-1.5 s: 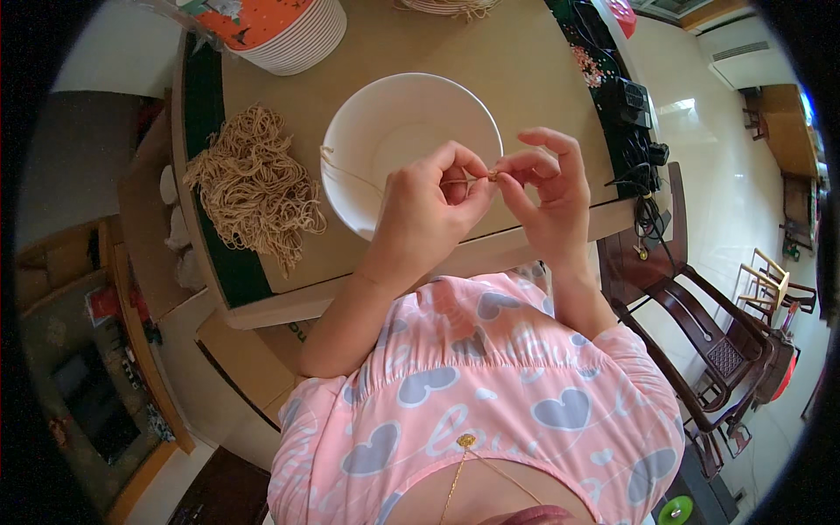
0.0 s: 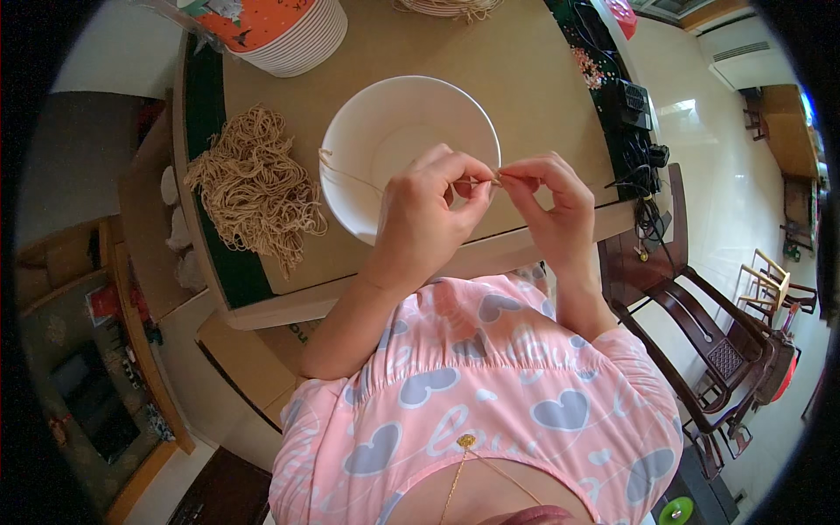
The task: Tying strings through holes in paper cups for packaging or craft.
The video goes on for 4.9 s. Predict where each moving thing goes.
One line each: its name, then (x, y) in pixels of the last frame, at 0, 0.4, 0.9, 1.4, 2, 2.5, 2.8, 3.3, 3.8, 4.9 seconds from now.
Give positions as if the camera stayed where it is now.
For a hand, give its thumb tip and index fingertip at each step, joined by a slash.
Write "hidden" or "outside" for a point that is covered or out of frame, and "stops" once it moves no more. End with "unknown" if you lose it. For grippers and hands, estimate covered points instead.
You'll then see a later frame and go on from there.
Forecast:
right hand: (507, 181)/(507, 170) (505, 188)/(501, 172) (499, 185)/(499, 178) (511, 178)/(512, 171) (495, 190)/(506, 175) (499, 190)/(505, 182) (499, 192)/(502, 179) (502, 185)/(506, 178) (501, 189)/(500, 174) (493, 191)/(494, 183)

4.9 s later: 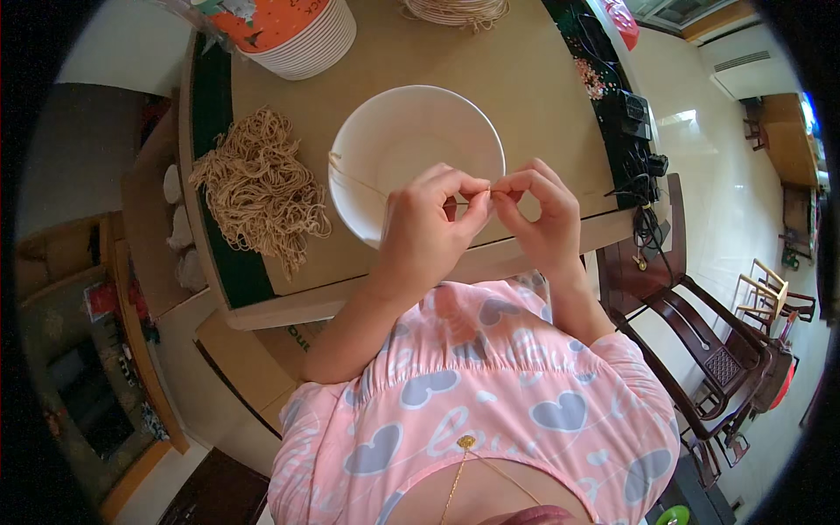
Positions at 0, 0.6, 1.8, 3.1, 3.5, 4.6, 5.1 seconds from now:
piece of tan string: (466, 201) (461, 202) (467, 198) (460, 202) (448, 201) (452, 202) (443, 197)
left hand: (483, 197)/(481, 189) (476, 195)/(476, 193) (475, 195)/(475, 189) (466, 193)/(471, 192) (457, 185)/(460, 185) (453, 206)/(453, 195) (444, 210)/(437, 189)
right hand: (496, 197)/(497, 190) (496, 199)/(498, 192) (502, 198)/(507, 191) (491, 204)/(493, 187) (486, 201)/(489, 192) (475, 210)/(476, 179) (470, 198)/(471, 191)

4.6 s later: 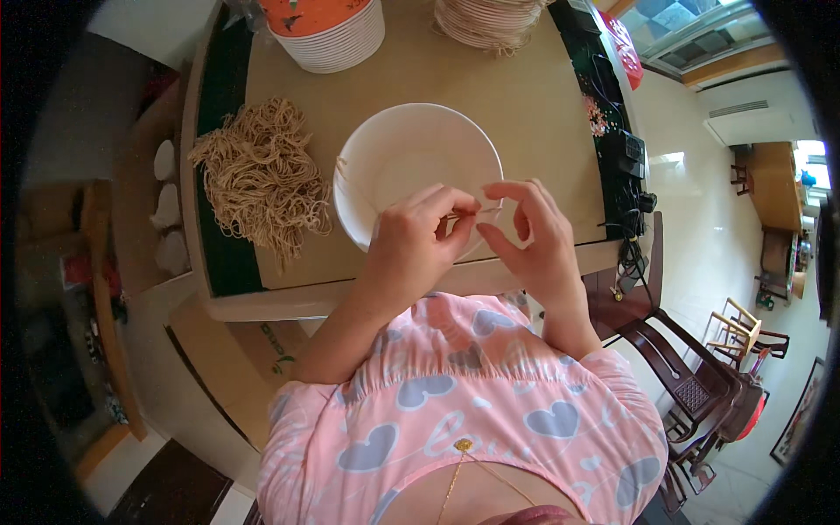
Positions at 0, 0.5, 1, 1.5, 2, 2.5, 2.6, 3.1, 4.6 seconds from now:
orange paper cup with white interior: (419, 176) (419, 176) (419, 176) (419, 176) (419, 176) (419, 176) (419, 176) (421, 170) outside
piece of tan string: (466, 214) (457, 209) (457, 205) (462, 203) (453, 202) (477, 228) (487, 239) (464, 237) hidden
left hand: (466, 218)/(468, 208) (458, 221)/(454, 200) (456, 208)/(452, 199) (455, 200)/(447, 200) (454, 203)/(443, 196) (462, 236)/(451, 234) (470, 247)/(459, 248) (508, 244)/(513, 237) unknown
right hand: (485, 225)/(491, 195) (480, 213)/(483, 206) (479, 212)/(479, 201) (479, 212)/(482, 207) (484, 210)/(487, 207) (495, 217)/(493, 207) (499, 220)/(497, 208) (514, 213)/(513, 182) unknown

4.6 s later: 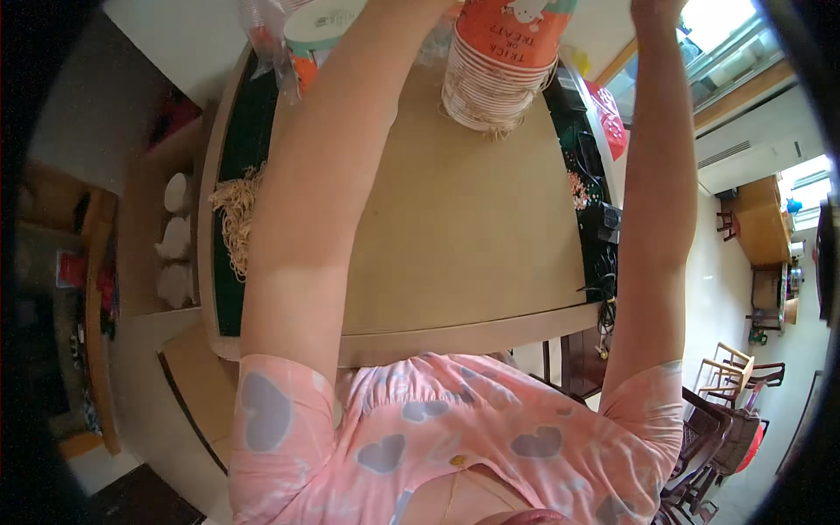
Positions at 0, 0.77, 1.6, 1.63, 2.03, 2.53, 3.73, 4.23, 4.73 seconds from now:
orange paper cup with white interior: (323, 21) (353, 44) (399, 54) (428, 72) (469, 249) (450, 262) (512, 194) (626, 139) (594, 174)
orange paper cup with white interior: hidden (348, 72) (339, 41) (355, 57) (400, 235) (446, 266) (415, 182) (454, 149) (454, 143)
left hand: outside (326, 41)/(319, 28) outside outside (373, 240)/(380, 230) (372, 244)/(378, 236) (375, 226)/(364, 218) (405, 149)/(366, 127) (446, 178)/(443, 130)
right hand: outside (591, 88)/(588, 70) (521, 124)/(521, 107) (519, 121)/(522, 103) (525, 199)/(534, 200) (500, 212)/(512, 207) (593, 169)/(599, 164) (680, 195)/(677, 177) (642, 214)/(647, 220)

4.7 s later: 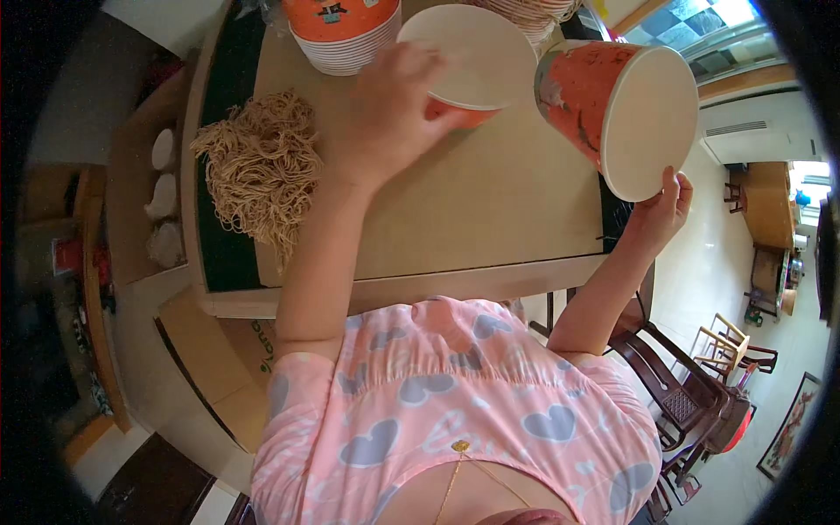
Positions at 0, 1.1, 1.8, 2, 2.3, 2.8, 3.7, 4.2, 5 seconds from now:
orange paper cup with white interior: (621, 115) (533, 78) stops
orange paper cup with white interior: (466, 64) (428, 125) (436, 169) (436, 169) (435, 158) (437, 152) (437, 152) (437, 152) (388, 150)
piece of tan string: hidden hidden hidden hidden hidden (203, 278) (459, 271) (524, 268) (496, 224)
left hand: (456, 104)/(454, 48) (454, 197)/(461, 185) (367, 223)/(358, 207) (308, 221)/(305, 217) (312, 219)/(308, 215) (128, 315)/(134, 310) (309, 198)/(306, 180) (402, 218)/(413, 186) (433, 201)/(428, 184)
right hand: (671, 166)/(675, 173) (544, 145)/(546, 132) (583, 157)/(596, 138) (510, 256)/(513, 239) (483, 232)/(480, 216) (507, 257)/(502, 243) (610, 254)/(602, 250) (587, 210)/(587, 205) (459, 212)/(461, 204)

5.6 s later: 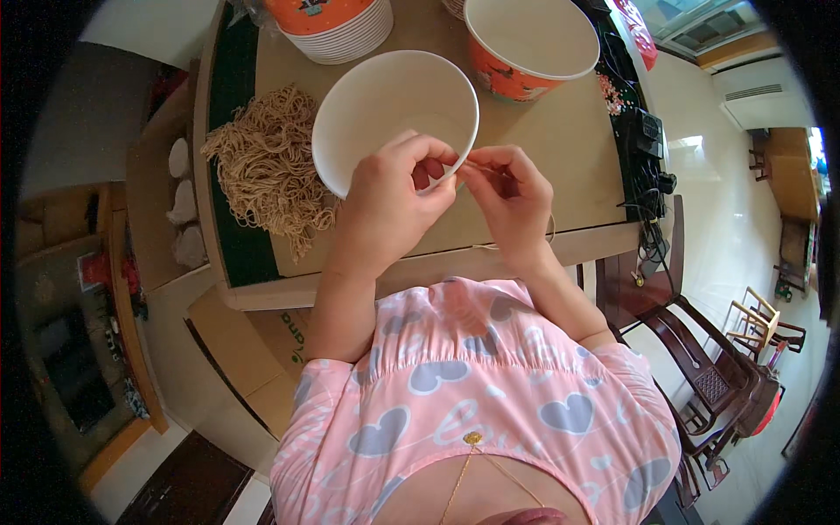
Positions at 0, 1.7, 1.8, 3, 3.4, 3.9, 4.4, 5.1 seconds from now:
orange paper cup with white interior: (395, 127) (399, 125) (399, 125) (396, 117) (402, 132) (402, 139) (402, 146) (402, 146)
piece of tan string: (512, 194) (498, 224) (498, 225) (499, 176) (493, 197) (513, 176) (480, 209) (480, 205)
left hand: (452, 175)/(447, 159) (484, 224)/(471, 225) (483, 225)/(470, 225) (442, 171)/(451, 139) (467, 161)/(469, 144) (465, 151)/(463, 149) (464, 164)/(459, 164) (467, 160)/(465, 136)
right hand: (461, 169)/(471, 160) (494, 221)/(497, 213) (492, 222)/(496, 214) (464, 158)/(468, 151) (481, 162)/(485, 152) (496, 176)/(498, 154) (477, 178)/(476, 140) (480, 178)/(482, 142)

